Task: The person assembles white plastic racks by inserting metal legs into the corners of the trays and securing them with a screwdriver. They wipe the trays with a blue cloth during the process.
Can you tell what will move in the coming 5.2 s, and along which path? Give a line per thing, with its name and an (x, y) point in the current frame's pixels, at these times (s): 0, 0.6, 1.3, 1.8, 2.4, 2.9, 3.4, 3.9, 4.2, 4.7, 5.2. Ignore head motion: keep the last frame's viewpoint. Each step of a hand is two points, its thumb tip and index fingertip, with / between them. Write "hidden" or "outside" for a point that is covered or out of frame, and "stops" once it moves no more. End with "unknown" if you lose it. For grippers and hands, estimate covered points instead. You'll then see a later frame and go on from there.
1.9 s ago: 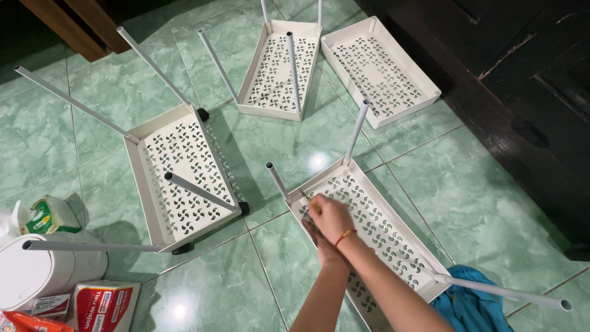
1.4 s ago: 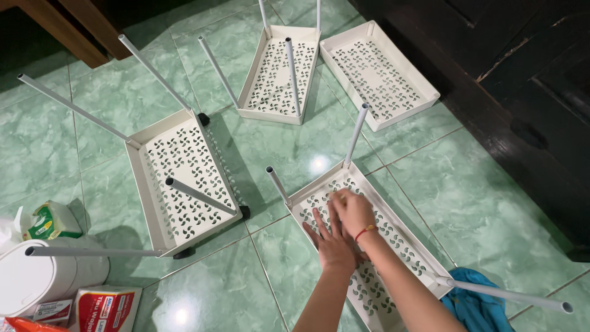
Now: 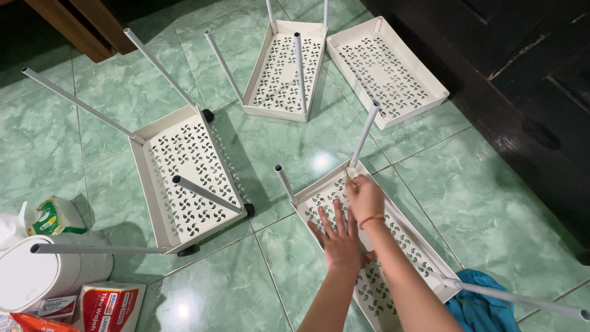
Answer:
white tray with metal legs: (375, 251) (375, 252) (371, 251) (371, 253) (357, 241) (365, 246) (364, 246) (366, 247) (366, 249) stops
yellow-handled screwdriver: (351, 182) (361, 182) (390, 238) (381, 260) stops
blue cloth: (482, 303) (482, 303) (482, 303) (463, 317) (406, 262) (393, 237) (385, 237) (385, 245) (395, 246) stops
left hand: (373, 255)/(348, 207) (382, 257)/(349, 206) (384, 256)/(350, 207) (385, 258)/(350, 208) (355, 254)/(347, 208) (337, 252)/(339, 220) (340, 245)/(333, 223) (350, 250)/(348, 238) (349, 239)/(348, 209) (348, 241)/(348, 215) (346, 243)/(344, 230)
right hand: (348, 182)/(354, 185) (359, 178)/(362, 185) (381, 230)/(391, 226) (459, 321)/(460, 318) (403, 184)/(412, 180) (335, 191)/(340, 175) (335, 186)/(334, 179) (327, 216)/(322, 222) (357, 189)/(358, 182) (351, 190)/(354, 174) (354, 189)/(358, 179)

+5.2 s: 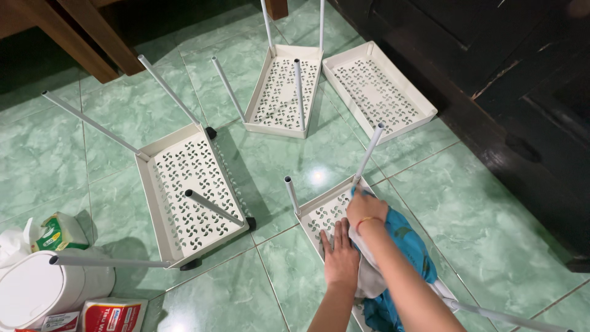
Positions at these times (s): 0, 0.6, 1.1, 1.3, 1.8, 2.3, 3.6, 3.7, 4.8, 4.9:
white tray with metal legs: (369, 263) (366, 260) (363, 268) (359, 266) (358, 264) (350, 248) (370, 188) (371, 184) (469, 110) (454, 109)
blue cloth: (396, 260) (381, 260) (367, 271) (365, 274) (520, 202) (492, 236) stops
left hand: (346, 255)/(344, 242) (323, 254)/(308, 232) (317, 251)/(304, 233) (316, 249)/(303, 232) (311, 237)/(300, 221) (307, 221)/(296, 203) (438, 273)/(464, 267) (436, 275)/(461, 268) (247, 205)/(216, 178) (254, 195)/(238, 177)
right hand: (354, 201)/(357, 192) (343, 201)/(347, 187) (326, 232)/(317, 233) (357, 209)/(347, 210) (553, 205)/(587, 179) (377, 218)/(370, 218) (500, 212)/(513, 222) (491, 208)/(511, 215) (541, 153)/(537, 160) (538, 153)/(535, 163)

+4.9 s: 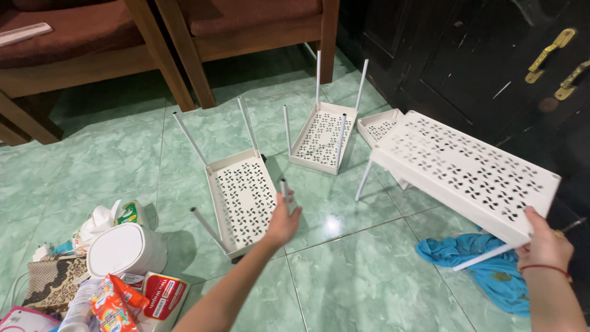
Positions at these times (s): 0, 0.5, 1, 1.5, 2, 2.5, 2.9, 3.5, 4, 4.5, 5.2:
white wheeled tray with metal legs: (244, 201) (338, 231) (372, 254) (375, 278) stops
yellow-handled screwdriver: hidden hidden hidden (357, 246) (328, 223) (333, 227) (329, 222) (329, 225) stops
left hand: (300, 211)/(289, 195) (459, 210)/(441, 181) (344, 285)/(345, 268) (365, 325)/(359, 266) (360, 301)/(354, 264) (363, 307)/(352, 259) (362, 306)/(353, 261) stops
right hand: (536, 213)/(536, 223) (453, 271)/(442, 275) (377, 307)/(369, 309) (358, 250)/(360, 247) (332, 233)/(332, 227) stops

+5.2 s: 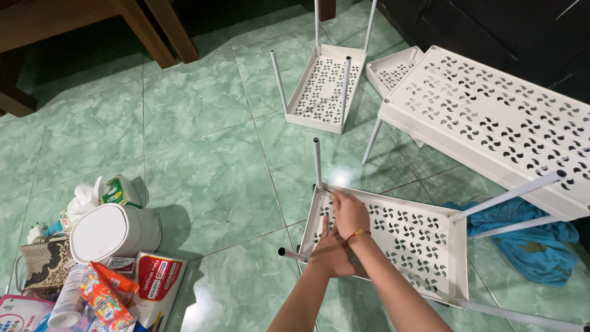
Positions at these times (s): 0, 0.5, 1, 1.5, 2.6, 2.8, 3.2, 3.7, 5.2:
yellow-handled screwdriver: (332, 194) (330, 195) (329, 192) (335, 197) (332, 192) (330, 190) (334, 194) (332, 200) (343, 200)
right hand: (335, 198)/(335, 193) (331, 196)/(332, 195) (339, 206)/(337, 192) (338, 195)/(337, 193) (342, 206)/(335, 191) (343, 206)/(335, 192) (337, 199)/(335, 196) (335, 196)/(336, 205) (347, 196)/(341, 199)

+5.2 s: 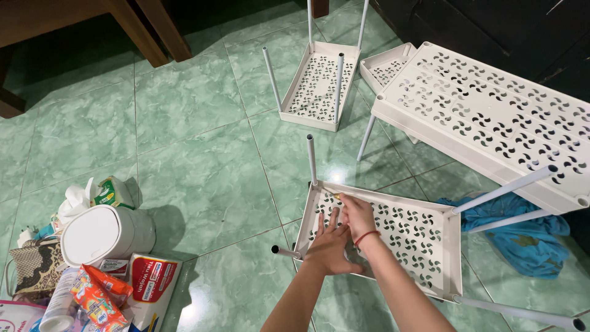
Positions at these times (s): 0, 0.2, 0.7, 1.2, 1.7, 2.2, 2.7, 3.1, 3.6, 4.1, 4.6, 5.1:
white wheeled tray with metal legs: (379, 238) (380, 237) (380, 236) (380, 237) (381, 235) (381, 235) (381, 236) (383, 237) (381, 237) (371, 238) (359, 243) (363, 248)
yellow-handled screwdriver: (337, 196) (328, 194) (318, 190) (322, 193) (318, 191) (319, 189) (320, 191) (323, 194) (327, 191) (425, 217) (415, 223) (425, 215)
left hand: (364, 273)/(355, 222) (366, 271)/(358, 227) (366, 273)/(359, 227) (365, 274)/(357, 225) (364, 271)/(358, 226) (366, 270)/(358, 224) (367, 272)/(361, 226) (367, 273)/(361, 224) (366, 272)/(360, 224) (360, 246)/(347, 219) (405, 273)/(387, 222) (409, 272)/(385, 222)
right hand: (341, 193)/(336, 195) (331, 199)/(330, 194) (328, 201)/(323, 192) (328, 197)/(325, 191) (327, 199)/(323, 191) (329, 199)/(321, 187) (326, 198)/(325, 191) (331, 201)/(327, 192) (335, 200)/(334, 190) (421, 218)/(425, 210) (415, 226)/(419, 229) (419, 219)/(428, 221)

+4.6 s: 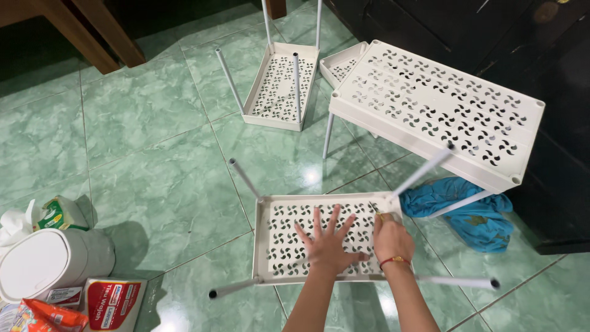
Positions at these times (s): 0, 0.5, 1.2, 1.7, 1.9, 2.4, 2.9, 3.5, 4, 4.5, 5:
yellow-handled screwdriver: (378, 213) (386, 205) (385, 201) (385, 200) (386, 209) (385, 204) (386, 203) (379, 200) (382, 203) (381, 204) (373, 199)
right hand: (378, 216)/(382, 219) (381, 209)/(389, 210) (384, 207)/(388, 208) (383, 207)/(387, 208) (382, 208)/(386, 208) (383, 207)/(386, 207) (384, 208)/(387, 208) (379, 202)/(371, 211) (381, 204)/(377, 208) (380, 208)/(374, 209) (375, 202)/(370, 204)

